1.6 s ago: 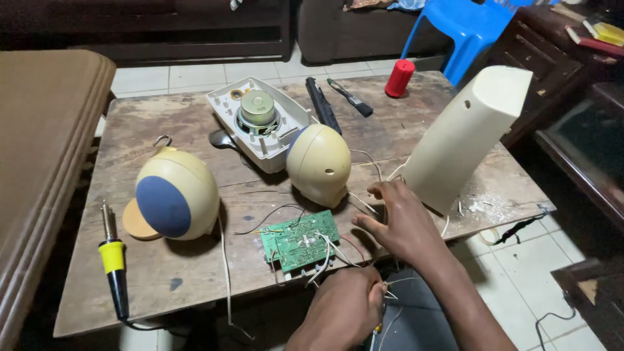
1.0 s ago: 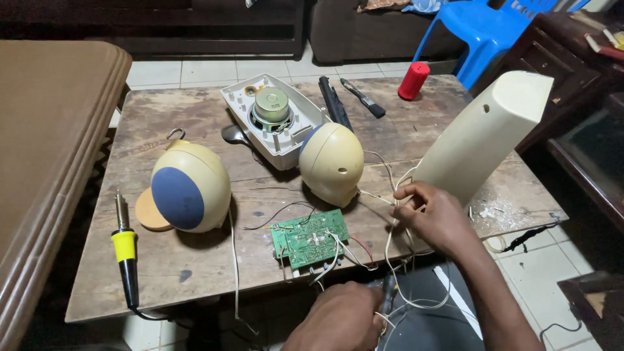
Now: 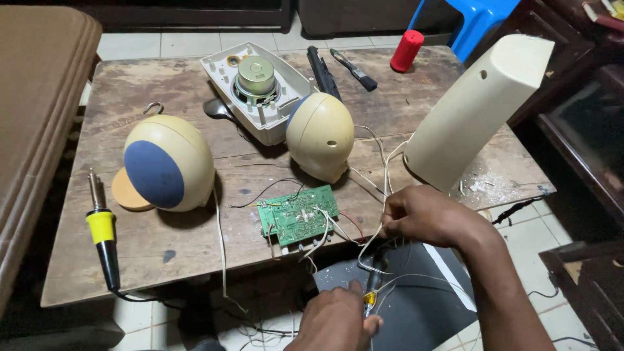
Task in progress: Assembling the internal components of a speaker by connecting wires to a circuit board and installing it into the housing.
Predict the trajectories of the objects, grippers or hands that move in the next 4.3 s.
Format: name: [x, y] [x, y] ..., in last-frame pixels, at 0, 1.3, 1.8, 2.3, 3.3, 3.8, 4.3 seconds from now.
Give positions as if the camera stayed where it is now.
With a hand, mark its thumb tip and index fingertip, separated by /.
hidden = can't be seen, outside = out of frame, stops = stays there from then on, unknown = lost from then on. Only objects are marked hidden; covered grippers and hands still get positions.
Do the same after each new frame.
cream and blue egg-shaped speaker: [320, 137] [320, 137] [337, 127] [369, 119] [404, 84] [406, 94] [398, 92]
left hand: [381, 321]/[351, 297] [280, 147]/[262, 127] [331, 162]/[301, 115] [349, 171]/[335, 130] [439, 87]/[381, 54] [414, 119]/[398, 53] [301, 154]/[294, 116]
right hand: [388, 233]/[395, 234] [373, 201]/[371, 200] [354, 191]/[357, 172] [375, 171]/[389, 157] [385, 180]/[382, 185] [379, 190]/[380, 194] [377, 186]/[367, 178]

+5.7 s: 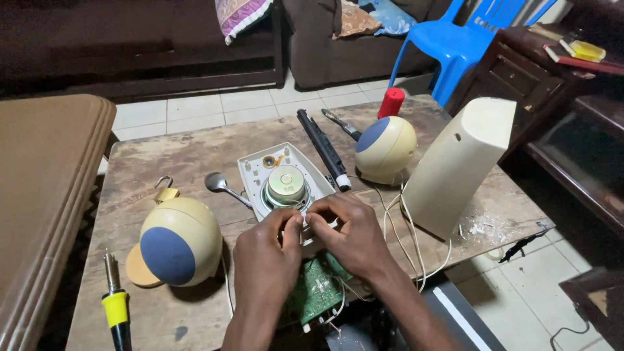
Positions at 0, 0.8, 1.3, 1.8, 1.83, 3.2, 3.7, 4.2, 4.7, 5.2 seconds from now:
left hand: [294, 221]/[301, 215] [281, 217]/[286, 228] [267, 218]/[271, 211] [276, 223]/[280, 221] [276, 224]/[281, 222] [291, 216]/[294, 213] [290, 221]/[294, 221] [283, 224]/[289, 218] stops

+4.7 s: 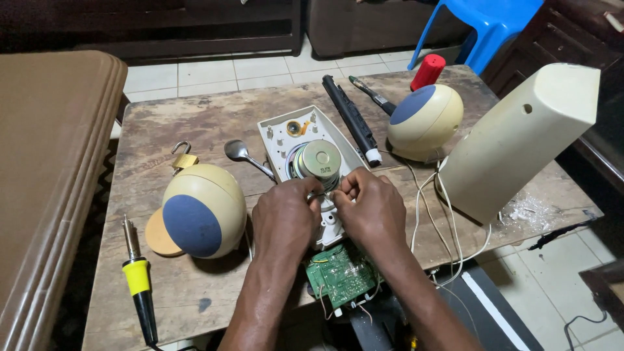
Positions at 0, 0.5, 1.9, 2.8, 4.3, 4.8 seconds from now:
right hand: [337, 197]/[343, 199] [336, 198]/[343, 200] [342, 190]/[341, 192] [338, 183]/[340, 191] [346, 194]/[344, 191] [350, 191]/[344, 181]

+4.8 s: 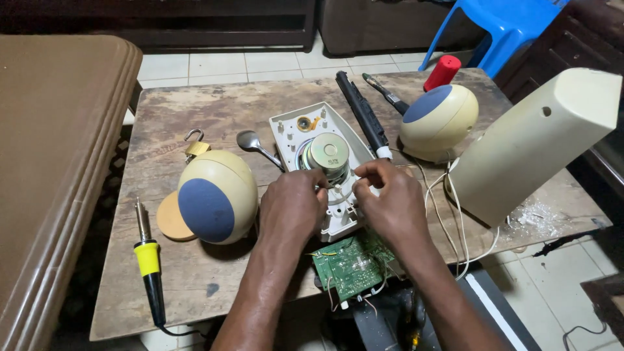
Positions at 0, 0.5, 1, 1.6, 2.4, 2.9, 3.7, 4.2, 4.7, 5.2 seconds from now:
thin white speaker wire: [429, 197] [424, 201] [422, 201] [418, 217] [424, 244] stops
black and yellow screwdriver: hidden hidden hidden [415, 337] [415, 337] [413, 338] [447, 228] [424, 209] stops
black panel with white strip: [478, 317] [478, 317] [478, 317] [478, 317] [478, 317] [478, 317] [478, 317] [443, 346] [494, 320] [499, 319]
left hand: [321, 192]/[326, 192] [322, 195]/[328, 197] [322, 196]/[328, 195] [319, 178]/[320, 181] outside outside outside outside [438, 327]/[451, 336] outside
right hand: [362, 186]/[356, 176] [350, 182]/[354, 188] [356, 187]/[356, 182] [400, 166]/[402, 153] [507, 251]/[509, 261] [415, 322]/[465, 335] [458, 268]/[465, 271] [451, 235]/[453, 245] [438, 345]/[474, 302] [467, 347]/[476, 298]

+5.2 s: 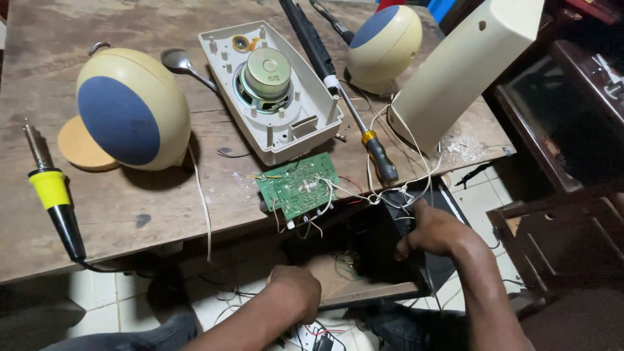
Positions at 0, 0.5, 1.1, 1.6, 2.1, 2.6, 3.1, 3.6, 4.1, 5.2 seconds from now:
thin white speaker wire: [370, 174] [370, 174] [370, 174] [370, 174] [370, 174] [368, 283] [362, 285] [350, 287] stops
black panel with white strip: [427, 229] [426, 228] [431, 228] [438, 227] [399, 252] [375, 269] stops
short red wire with white connector: hidden hidden [336, 245] [331, 272] [339, 251] [329, 243] [333, 237] [338, 240] [336, 243] [333, 245]
left hand: [305, 316]/[304, 309] [344, 264]/[336, 255] [345, 254]/[340, 256] [326, 258]/[327, 265] [326, 245]/[340, 249] [323, 244]/[327, 246] [335, 247]/[339, 244] [336, 248]/[343, 239] [334, 249]/[341, 238] [331, 250]/[342, 246]
right hand: [400, 254]/[410, 215] [395, 258]/[410, 222] [398, 257]/[412, 220] [399, 256]/[412, 210] [333, 287]/[357, 257] [338, 246]/[330, 244] [339, 255]/[331, 237] [370, 231]/[357, 220] [351, 242]/[340, 239] [346, 247]/[340, 240]

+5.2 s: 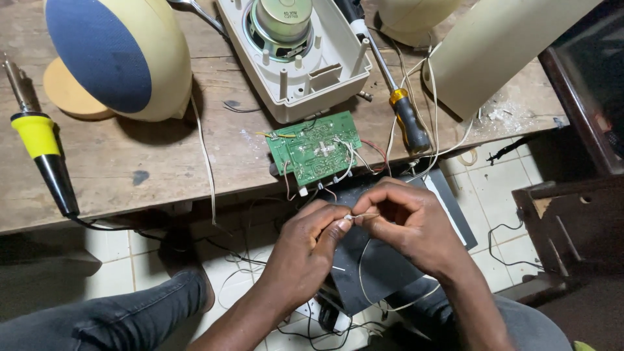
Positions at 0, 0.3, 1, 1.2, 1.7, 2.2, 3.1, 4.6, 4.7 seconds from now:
left hand: [345, 223]/[357, 219] [348, 223]/[360, 222] [348, 225]/[351, 234] [349, 225]/[351, 236] [339, 224]/[332, 239] [344, 226]/[333, 241] [348, 224]/[342, 241] stops
right hand: [362, 221]/[356, 213] [358, 221]/[356, 215] [359, 226]/[354, 218] [359, 226]/[353, 218] [359, 222]/[348, 210] [357, 214]/[355, 215] [367, 221]/[364, 222] stops

